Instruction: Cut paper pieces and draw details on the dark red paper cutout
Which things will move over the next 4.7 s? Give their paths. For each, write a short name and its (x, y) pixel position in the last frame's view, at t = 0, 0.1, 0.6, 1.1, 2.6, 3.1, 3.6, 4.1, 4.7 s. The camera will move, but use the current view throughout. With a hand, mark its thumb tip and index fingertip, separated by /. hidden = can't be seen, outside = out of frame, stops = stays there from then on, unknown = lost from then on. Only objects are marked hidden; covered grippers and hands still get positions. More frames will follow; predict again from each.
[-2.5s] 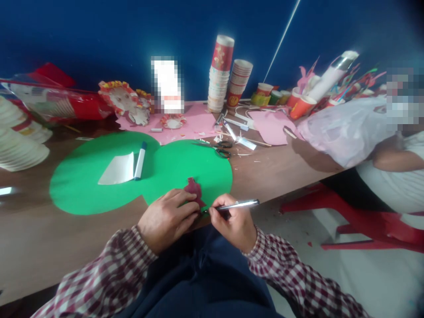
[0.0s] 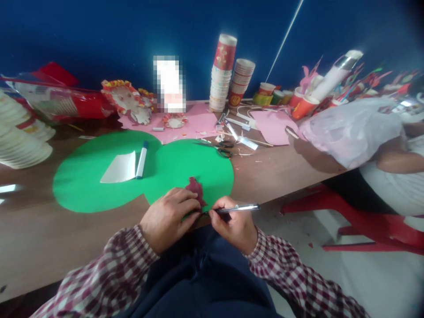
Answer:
black and clear pen: (233, 209) (233, 209) (234, 209) (234, 208) (235, 207) (235, 207) (247, 215) (230, 237) (243, 238)
right hand: (212, 212)/(213, 214) (211, 212)/(213, 214) (212, 211)/(213, 212) (212, 211)/(213, 212) (213, 212)/(215, 213) (214, 212)/(215, 213) (224, 212)/(222, 208) (218, 223)/(209, 216) (222, 221)/(215, 212)

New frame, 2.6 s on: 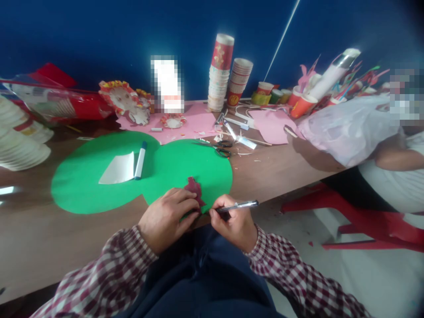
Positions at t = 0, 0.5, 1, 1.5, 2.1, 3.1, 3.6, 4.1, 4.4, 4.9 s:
black and clear pen: (233, 207) (234, 206) (246, 214) (229, 237) (242, 237) (233, 211) stops
right hand: (212, 212)/(213, 213) (212, 212)/(214, 213) (223, 212)/(220, 208) (217, 222)/(207, 216) (221, 221)/(213, 211) (214, 214)/(216, 214) stops

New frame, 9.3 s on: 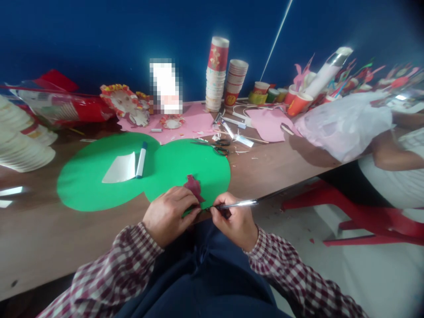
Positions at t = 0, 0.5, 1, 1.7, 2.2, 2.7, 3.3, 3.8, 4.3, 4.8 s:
black and clear pen: (233, 205) (232, 205) (232, 205) (242, 220) (234, 227) (227, 227) (227, 226) (233, 195) (189, 147) (187, 141)
right hand: (213, 209)/(214, 208) (212, 209)/(215, 209) (213, 209)/(214, 209) (218, 216)/(219, 216) (211, 221)/(213, 221) (204, 218)/(205, 219) (203, 218)/(205, 217) (220, 181)/(212, 175) (186, 143)/(181, 140) (186, 136)/(179, 135)

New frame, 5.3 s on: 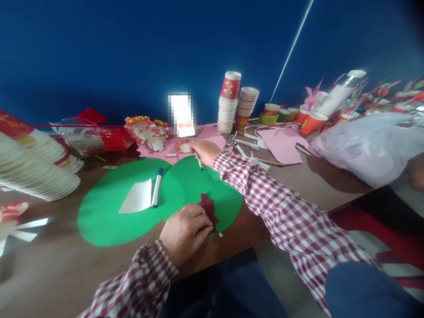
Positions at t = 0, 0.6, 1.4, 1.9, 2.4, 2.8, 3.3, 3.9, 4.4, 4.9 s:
black and clear pen: (199, 160) (252, 214) (248, 243) stops
right hand: (195, 152)/(192, 154) (229, 220)/(225, 222) (221, 237)/(223, 239) stops

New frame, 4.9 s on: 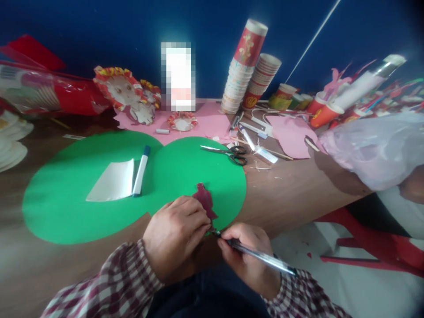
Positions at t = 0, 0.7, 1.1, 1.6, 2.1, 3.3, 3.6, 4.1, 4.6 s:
black and clear pen: (256, 253) (272, 255) (265, 253) (263, 253) stops
right hand: (221, 240)/(224, 242) (232, 241)/(234, 243) (232, 239)/(234, 241) (230, 237)/(232, 241) stops

